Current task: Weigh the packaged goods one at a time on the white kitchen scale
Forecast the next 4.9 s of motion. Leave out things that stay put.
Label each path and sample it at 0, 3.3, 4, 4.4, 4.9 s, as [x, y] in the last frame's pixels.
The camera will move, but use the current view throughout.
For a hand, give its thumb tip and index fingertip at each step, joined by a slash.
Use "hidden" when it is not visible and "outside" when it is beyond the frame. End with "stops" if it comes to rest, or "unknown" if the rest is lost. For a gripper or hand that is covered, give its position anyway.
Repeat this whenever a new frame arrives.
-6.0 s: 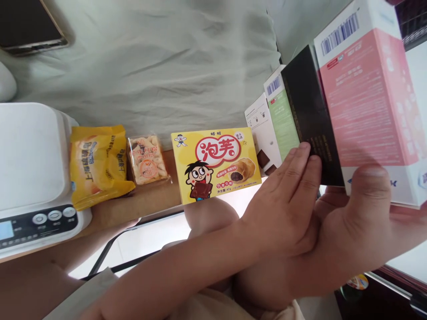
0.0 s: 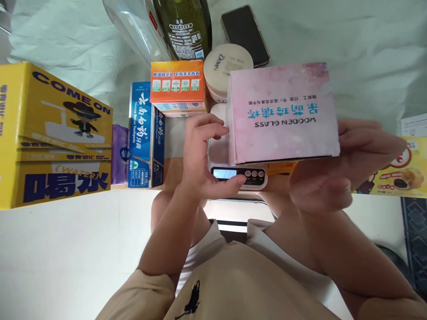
pink Wooden Glass box: [284, 113] [406, 95] stops
cream Dove container: [225, 69] [225, 69] [241, 58] [240, 117] [241, 122]
left hand: [249, 198]/[235, 134] [230, 165]/[240, 139] [214, 120]/[219, 114] [216, 136]/[225, 99] [190, 134]/[196, 104]
right hand: [337, 178]/[319, 144] [250, 112]/[268, 66] [232, 91]/[245, 35] [232, 154]/[245, 100] [292, 126]/[289, 77]

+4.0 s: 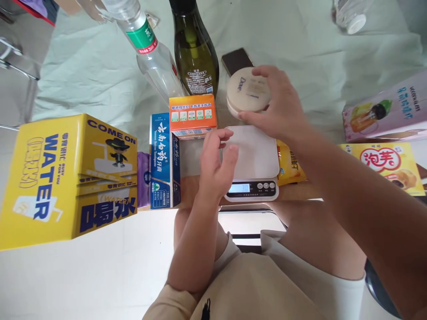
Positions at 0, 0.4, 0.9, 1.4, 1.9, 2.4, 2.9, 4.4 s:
cream Dove container: [248, 92] [258, 141] [258, 144] [258, 144] [258, 144] [259, 143] [259, 141] [367, 111]
left hand: [237, 145]/[234, 137] [241, 158]/[242, 126] [218, 158]/[220, 133] [217, 149]/[218, 168] [221, 144]/[226, 155] [257, 180]/[236, 125] [271, 180]/[242, 119] [357, 133]/[382, 90]
right hand: [241, 116]/[249, 74] [249, 169]/[259, 127] [304, 147]/[293, 109] [300, 145]/[290, 116] [326, 136]/[308, 109] [280, 147]/[275, 129] [283, 147]/[273, 131] unknown

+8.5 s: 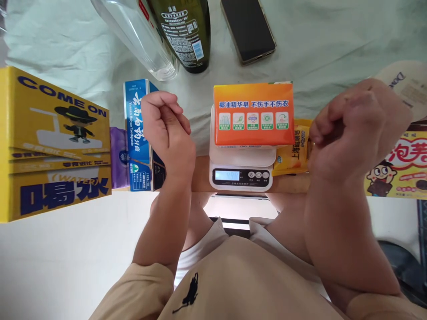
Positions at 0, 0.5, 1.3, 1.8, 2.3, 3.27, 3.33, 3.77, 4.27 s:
orange soap pack: [254, 115] [254, 115] [246, 118] [287, 96] [321, 78] [321, 81] stops
dark green pump bottle: [181, 32] [181, 32] [181, 32] [181, 32] [181, 32] outside outside [185, 3] [190, 6]
left hand: [167, 98]/[176, 105] [193, 104]/[203, 139] [194, 83]/[203, 109] [179, 83]/[188, 111] [172, 86]/[185, 112] [174, 84]/[184, 104] [174, 85]/[184, 104] [175, 91]/[174, 86] [183, 86]/[169, 35]
right hand: [342, 101]/[331, 131] [320, 109]/[315, 112] [251, 145]/[228, 94] unknown

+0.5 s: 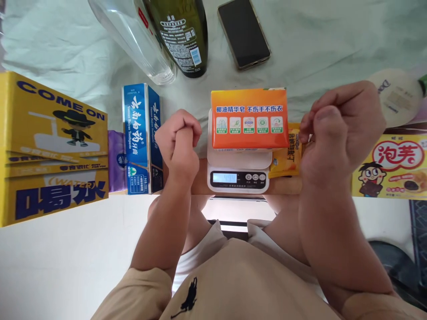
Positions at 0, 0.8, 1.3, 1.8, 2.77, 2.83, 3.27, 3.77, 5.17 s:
orange soap pack: [250, 119] [242, 122] [281, 100] [313, 83] [312, 89] stops
dark green pump bottle: [179, 34] [179, 34] [179, 34] [179, 34] outside outside [183, 13] [188, 17] [296, 83]
left hand: [191, 109]/[201, 142] [191, 89]/[200, 114] [177, 89]/[186, 115] [171, 92]/[183, 116] [172, 89]/[182, 109] [172, 90]/[182, 109] [173, 96]/[172, 91] [181, 91]/[167, 43] [211, 161]/[207, 99]
right hand: [312, 114]/[307, 116] [247, 148]/[224, 99] unknown

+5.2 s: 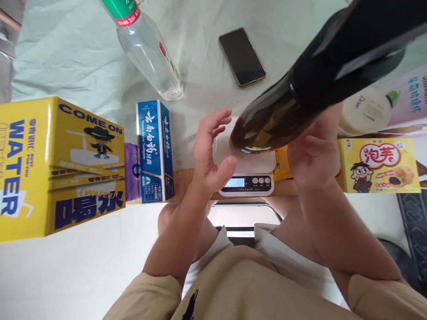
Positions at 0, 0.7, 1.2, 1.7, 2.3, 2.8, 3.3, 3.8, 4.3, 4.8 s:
dark green pump bottle: [297, 102] [297, 102] [307, 89] outside [396, 23] [374, 55] stops
clear bottle with green neck label: [148, 49] [148, 49] [148, 49] [148, 49] [148, 49] [148, 49] [148, 49] [151, 50] [211, 34] [272, 99]
left hand: [231, 165]/[226, 115] [240, 161]/[235, 114] [264, 161]/[258, 106] [269, 144]/[283, 122] [307, 142]/[323, 111] [313, 143]/[322, 119] [176, 114]/[195, 106] [149, 123]/[178, 122] [178, 124]/[169, 94] [242, 145]/[241, 104]
right hand: [295, 148]/[314, 85] [291, 142]/[303, 88] [250, 158]/[283, 98] unknown

